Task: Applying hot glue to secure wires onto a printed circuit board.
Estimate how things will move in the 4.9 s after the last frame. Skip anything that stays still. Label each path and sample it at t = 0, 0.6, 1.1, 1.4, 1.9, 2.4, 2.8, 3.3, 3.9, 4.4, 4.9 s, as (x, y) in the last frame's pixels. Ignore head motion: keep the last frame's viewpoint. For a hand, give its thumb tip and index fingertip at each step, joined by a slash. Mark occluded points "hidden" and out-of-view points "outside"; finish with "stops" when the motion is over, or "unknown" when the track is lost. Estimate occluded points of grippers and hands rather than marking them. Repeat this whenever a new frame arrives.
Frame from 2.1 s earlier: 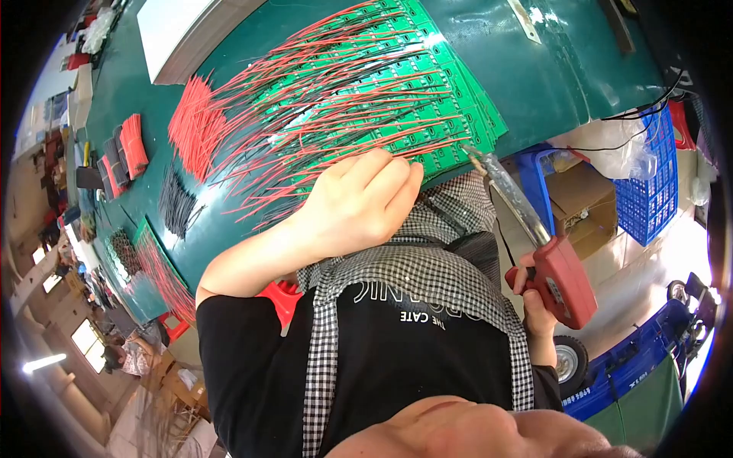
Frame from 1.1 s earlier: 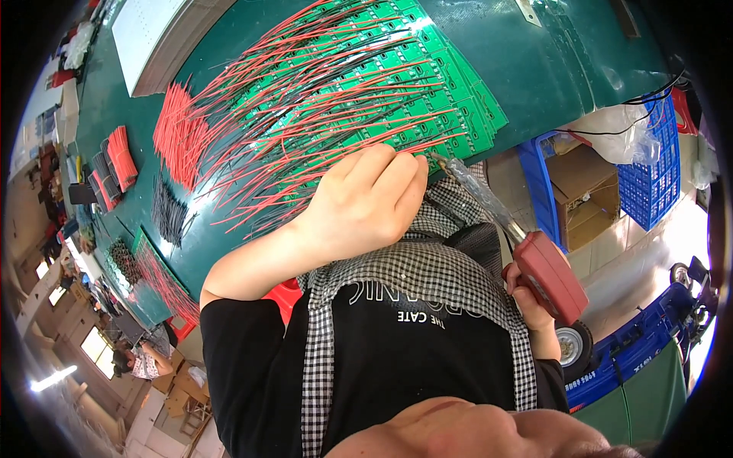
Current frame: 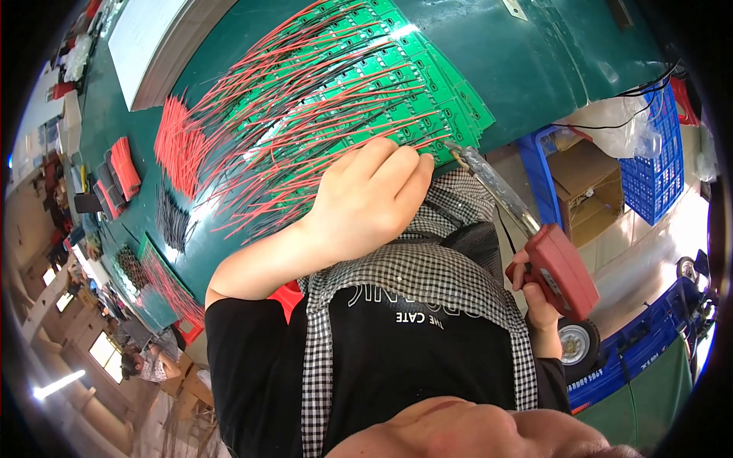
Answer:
red soldering gun: (553, 261) (546, 262) (559, 261) (561, 259) (553, 262) (560, 265) (581, 260) (590, 229) (628, 139) (571, 36) (563, 27)
green circuit board with red and black wires: (349, 92) (349, 92) (349, 92) (349, 92) (349, 92) (349, 92) (349, 92) (349, 92) (343, 94) (348, 94) (320, 88)
left hand: (406, 182)/(423, 158) (406, 175)/(418, 152) (403, 178)/(422, 151) (413, 178)/(425, 154) (421, 171)/(432, 149) (418, 174)/(437, 148) (418, 169)/(442, 144) (150, 188)/(146, 183) (304, 187)/(278, 127) (341, 199)/(317, 127) (298, 185)/(319, 147)
right hand: (523, 285)/(527, 238) (513, 285)/(531, 236) (530, 290)/(540, 228) (535, 288)/(539, 225) (519, 271)/(535, 236) (527, 291)/(536, 237) (553, 285)/(566, 230) (564, 252)/(571, 216) (606, 153)/(615, 107) (586, 50)/(548, 11) (574, 42)/(538, 7)

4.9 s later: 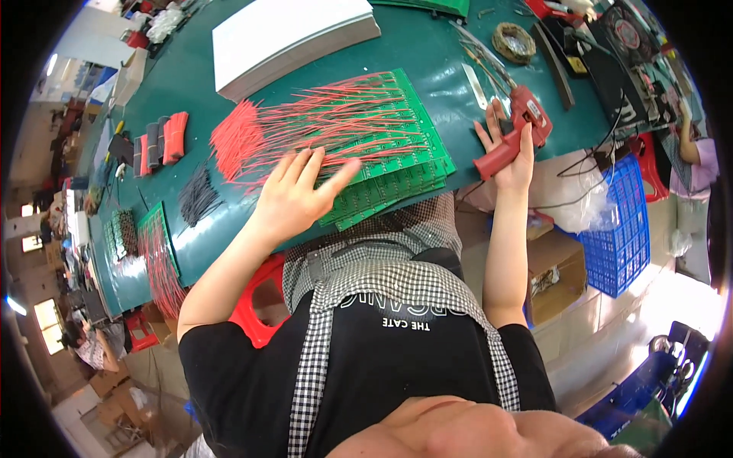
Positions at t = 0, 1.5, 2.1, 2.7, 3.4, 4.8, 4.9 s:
red soldering gun: (526, 114) (534, 126) (536, 122) (539, 122) (538, 121) (514, 129) (513, 122)
green circuit board with red and black wires: (361, 132) (188, 169) (151, 238) (140, 232) (140, 232) (134, 253) (137, 253)
bare green circuit board: (395, 189) (395, 189) (395, 189) (362, 149) (366, 153) (375, 151) (375, 151)
left hand: (325, 192)/(354, 164) (205, 186)/(195, 168) (173, 249)/(164, 243) (358, 220)/(351, 167) (364, 213)/(350, 179) (178, 247)/(171, 251) (178, 250)/(170, 255)
right hand: (530, 124)/(512, 102) (546, 124)/(533, 97) (543, 129)/(529, 105) (544, 132)/(528, 108) (544, 132)/(531, 106) (524, 122)/(509, 97) (524, 123)/(509, 98)

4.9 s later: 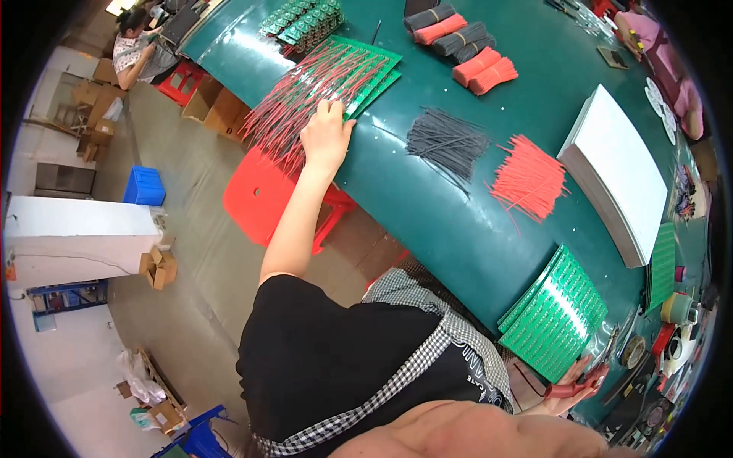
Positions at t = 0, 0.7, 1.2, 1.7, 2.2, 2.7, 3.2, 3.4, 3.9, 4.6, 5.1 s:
red soldering gun: (586, 380) (587, 379) (587, 384) (587, 381) (589, 384) (569, 401) (571, 400) (563, 408) (541, 426) (492, 425) (493, 420)
green circuit board with red and black wires: (341, 78) (341, 73) (333, 70) (369, 18) (582, 327) (563, 321) (558, 323) stops
single black wire: hidden hidden hidden hidden hidden (510, 309) (520, 299) (520, 300) (514, 335) hidden hidden
left hand: (353, 122)/(341, 113) (349, 114)/(343, 111) (336, 97)/(343, 86) (294, 55)/(312, 34) (531, 305)/(548, 318) (499, 312)/(518, 304) (516, 302)/(520, 295) (516, 299)/(518, 294) (501, 331)/(514, 330) (507, 324)/(511, 322) (506, 322)/(511, 320)
right hand: (589, 390)/(600, 369) (590, 387)/(599, 368) (590, 392)/(599, 374) (584, 393)/(592, 367) (584, 397)/(596, 370) (564, 418)/(577, 385) (568, 416)/(578, 384) unknown

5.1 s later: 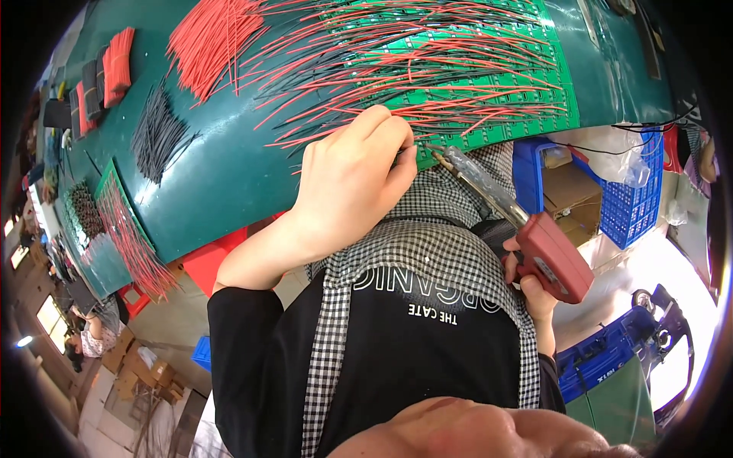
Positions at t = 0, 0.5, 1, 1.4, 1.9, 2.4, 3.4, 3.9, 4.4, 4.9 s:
red soldering gun: (547, 248) (554, 247) (614, 219) (609, 126) (628, 121) (624, 102) (630, 87) (637, 102) stops
green circuit board with red and black wires: (456, 76) (456, 76) (467, 53) (446, 49) (452, 40) (445, 32) (103, 226) (120, 216) stops
small bunch of red wires: hidden hidden hidden hidden hidden hidden hidden hidden (214, 36) (217, 64)
left hand: (400, 150)/(398, 145) (400, 150)/(398, 145) (391, 159)/(403, 113) (377, 163)/(405, 102) (473, 135)/(476, 64) (453, 99)/(536, 85) (104, 235)/(88, 216) (237, 49)/(205, 31) (213, 38)/(211, 32) (210, 59)/(219, 46)
right hand: (515, 287)/(528, 215) (524, 287)/(531, 221) (602, 237)/(604, 192) (617, 138)/(597, 98) (637, 140)/(605, 89) (640, 130)/(614, 81) (640, 101)/(623, 65) (644, 118)/(630, 82) stops

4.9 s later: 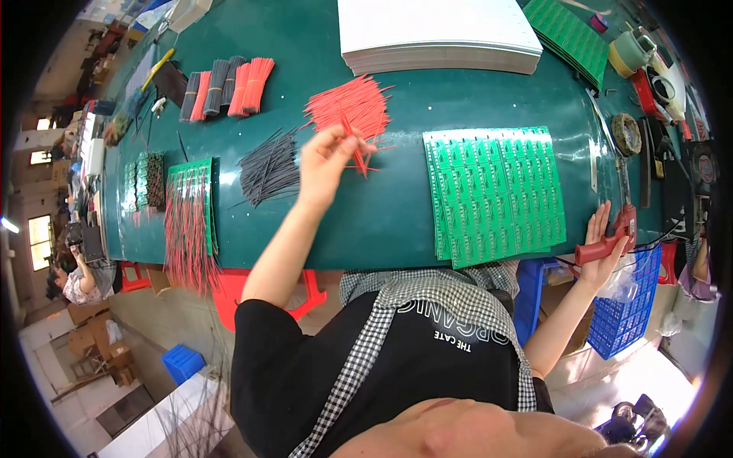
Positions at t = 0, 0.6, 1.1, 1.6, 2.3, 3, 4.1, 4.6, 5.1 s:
red soldering gun: (623, 227) (552, 194) (547, 190) (536, 220) (529, 240) (527, 235) (541, 229) (537, 234) (550, 231)
small bunch of red wires: (354, 143) (440, 215) (408, 171) (367, 154) (362, 154) (360, 153) (375, 144) stops
left hand: (352, 137)/(359, 130) (441, 217)/(450, 223) (435, 156)/(444, 156) (414, 163)/(424, 150) (416, 162)/(427, 149) (418, 161)/(427, 149) (429, 161)/(440, 148) stops
right hand: (625, 238)/(620, 210) (543, 210)/(562, 162) (518, 211)/(539, 161) (506, 247)/(516, 211) (494, 267)/(513, 225) (493, 259)/(514, 220) (510, 251)/(527, 214) (502, 258)/(524, 217) (515, 255)/(539, 212)

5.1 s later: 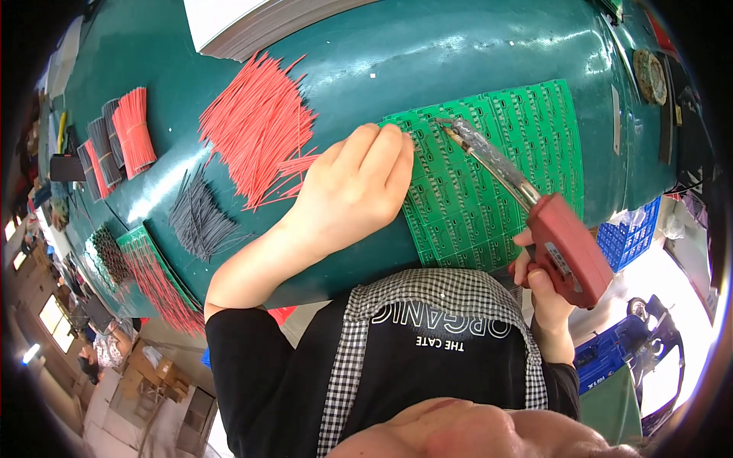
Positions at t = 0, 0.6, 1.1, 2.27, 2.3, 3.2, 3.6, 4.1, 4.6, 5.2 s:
red soldering gun: (562, 240) (561, 238) (558, 238) (570, 236) (570, 236) (587, 234) (582, 237) (576, 235) (614, 247) (620, 209)
small bunch of red wires: (298, 167) (310, 167) (307, 176) (320, 162) (320, 162) (331, 151) (336, 152) stops
left hand: (385, 158)/(400, 136) (404, 152)/(421, 131) (399, 152)/(416, 131) (427, 147)/(440, 129) (427, 147)/(440, 128) (436, 142)/(460, 118) (443, 144)/(468, 121) (442, 142)/(464, 122) (454, 132)/(459, 123) (440, 141)/(454, 121)
right hand: (517, 279)/(548, 204) (520, 278)/(542, 204) (515, 276)/(541, 204) (529, 273)/(554, 209) (530, 273)/(554, 207) (557, 265)/(566, 209) (543, 272)/(562, 217) (538, 270)/(562, 207) (585, 276)/(600, 221) (590, 246)/(602, 193)

